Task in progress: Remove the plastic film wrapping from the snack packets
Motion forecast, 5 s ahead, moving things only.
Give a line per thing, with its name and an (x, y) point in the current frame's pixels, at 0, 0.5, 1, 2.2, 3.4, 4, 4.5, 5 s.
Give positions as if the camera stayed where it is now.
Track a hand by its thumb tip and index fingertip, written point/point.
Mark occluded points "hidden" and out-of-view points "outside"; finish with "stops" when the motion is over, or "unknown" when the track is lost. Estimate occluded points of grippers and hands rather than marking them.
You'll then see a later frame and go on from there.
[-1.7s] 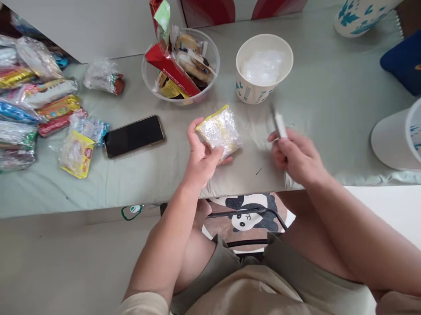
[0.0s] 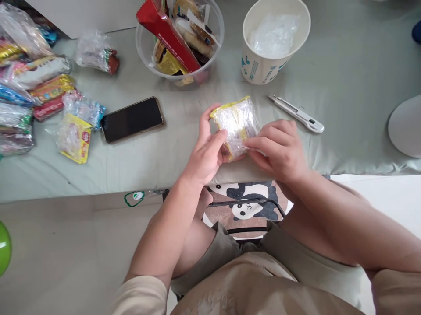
yellow Nabati wafer packet: (234, 128) (223, 135) (237, 141) (237, 149) (239, 150) (228, 149) stops
clear plastic film wrap: (236, 129) (221, 148) (234, 158) (261, 131) (235, 139) (223, 151) (228, 149) (213, 141)
left hand: (227, 125)/(219, 106) (209, 130)/(207, 105) (228, 152)/(228, 110) (232, 154)/(231, 122) (203, 129)/(203, 148) (177, 138)/(177, 149) (206, 124)/(208, 131) (169, 113)/(174, 126)
right hand: (248, 145)/(241, 147) (244, 162)/(241, 150) (239, 158)/(235, 145) (291, 98)/(298, 95) (244, 154)/(230, 145) (274, 151)/(264, 153) (248, 131)/(241, 120) (248, 143)/(237, 129)

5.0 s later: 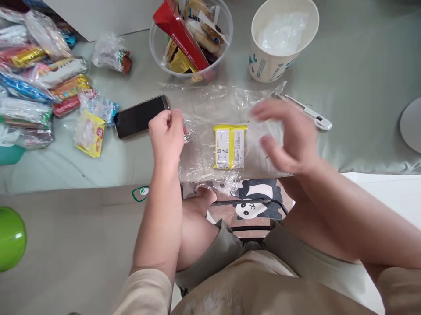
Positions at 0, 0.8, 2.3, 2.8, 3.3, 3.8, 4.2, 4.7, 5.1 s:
yellow Nabati wafer packet: (230, 146) (232, 144) (204, 18) (194, 35) (200, 39) (205, 36) stops
clear plastic film wrap: (220, 136) (233, 143) stops
left hand: (177, 109)/(182, 122) (232, 162)/(236, 136) (184, 129)/(194, 109) (186, 127)/(203, 117) (179, 121)/(196, 115) (174, 119)/(193, 117) (186, 119)/(191, 116) (217, 133)/(221, 126) (220, 130)/(223, 123)
right hand: (254, 137)/(243, 124) (255, 159)/(247, 155) (227, 58)/(236, 39) (206, 35)/(201, 30) (210, 26)/outside outside (212, 69)/(202, 52) (266, 126)/(265, 109) (278, 113)/(273, 93)

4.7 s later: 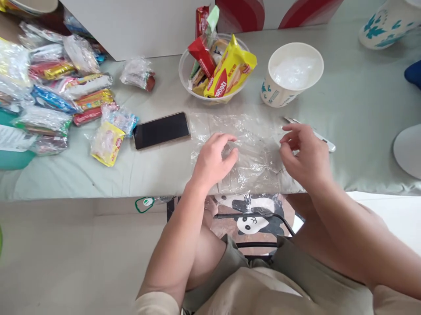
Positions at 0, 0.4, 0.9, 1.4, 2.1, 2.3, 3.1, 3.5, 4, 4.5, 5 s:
clear plastic film wrap: (242, 156) (242, 156) (242, 156) (249, 154) (256, 131) (255, 130) (256, 132) (252, 141) (245, 151) (245, 158) (235, 163)
left hand: (234, 149)/(239, 143) (236, 147)/(239, 140) (252, 158)/(249, 120) (227, 119)/(224, 130) (211, 112)/(209, 131) (216, 125)/(210, 131) (208, 115)/(205, 125) (213, 125)/(206, 127) (211, 124)/(211, 127) (210, 125)/(193, 131) (212, 138)/(195, 134)
right hand: (279, 146)/(278, 131) (290, 134)/(287, 118) (291, 142)/(288, 131) (330, 120)/(311, 107) (305, 124)/(299, 126) (310, 123)/(308, 122) (314, 119)/(309, 124) (302, 132)/(300, 130) (295, 130)/(290, 125) (294, 142)/(304, 124) (289, 166)/(285, 170)

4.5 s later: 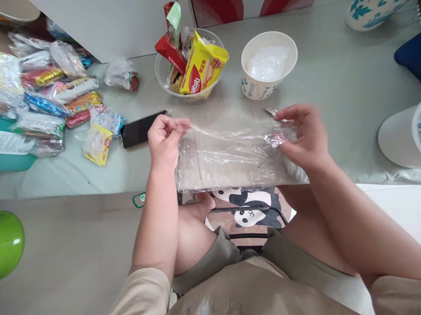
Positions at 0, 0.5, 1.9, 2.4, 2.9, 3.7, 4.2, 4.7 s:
clear plastic film wrap: (230, 153) (219, 159) (221, 184) (227, 172) (216, 164) (251, 131) (240, 148) (241, 171)
left hand: (186, 123)/(171, 130) (187, 136)/(173, 133) (188, 177)/(186, 174) (185, 145)/(178, 144) (174, 137)/(169, 116) (233, 146)/(217, 123) (220, 161)/(218, 145) unknown
right hand: (271, 136)/(277, 118) (264, 160)/(260, 164) (263, 189)/(265, 188) (270, 159)/(268, 159) (225, 176)/(235, 171) (265, 139)/(273, 110) (248, 176)/(259, 142) (258, 167)/(279, 111)

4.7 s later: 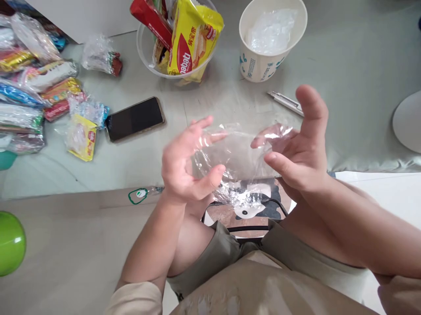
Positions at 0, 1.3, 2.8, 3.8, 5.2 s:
clear plastic film wrap: (240, 162) (239, 159) (234, 141) (248, 150) (241, 140)
right hand: (261, 157)/(287, 87) (262, 122)/(259, 127) (246, 140)/(247, 136) (260, 137)/(257, 134) (245, 144)/(249, 129)

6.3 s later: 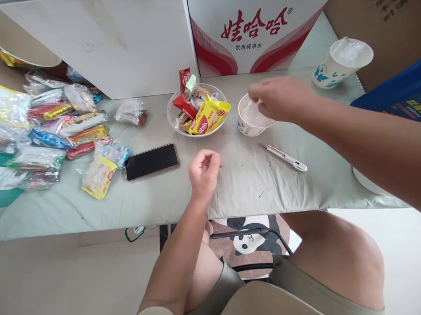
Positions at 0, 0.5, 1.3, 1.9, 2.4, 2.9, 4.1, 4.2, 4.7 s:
yellow Nabati wafer packet: (210, 116) (210, 114) (317, 91) (361, 51) (384, 4) (316, 51) hidden hidden hidden
clear plastic film wrap: (255, 110) (286, 104) (331, 56) hidden hidden hidden hidden hidden hidden
clear plastic bowl of snacks: (196, 110) (195, 109) (299, 85) (346, 46) (354, 23) (312, 42) hidden hidden hidden
leaf-print paper cup with plastic film: (255, 115) (287, 109) (328, 59) (348, 13) hidden hidden hidden hidden hidden
empty leaf-print paper cup: hidden hidden hidden hidden hidden outside outside outside (139, 116)
left hand: (217, 152)/(215, 160) (193, 131)/(184, 130) (286, 111)/(273, 107) (340, 68)/(325, 69) (324, 72)/(340, 44) (158, 165)/(157, 161) (83, 176)/(91, 172) (80, 179)/(87, 175) (80, 176)/(93, 171)
right hand: (256, 109)/(252, 107) (276, 127)/(285, 123) (332, 72)/(338, 62) outside (336, 38)/(340, 37) (198, 133)/(196, 131) (45, 89)/(43, 87) (27, 94)/(29, 95) (169, 121)/(161, 116)

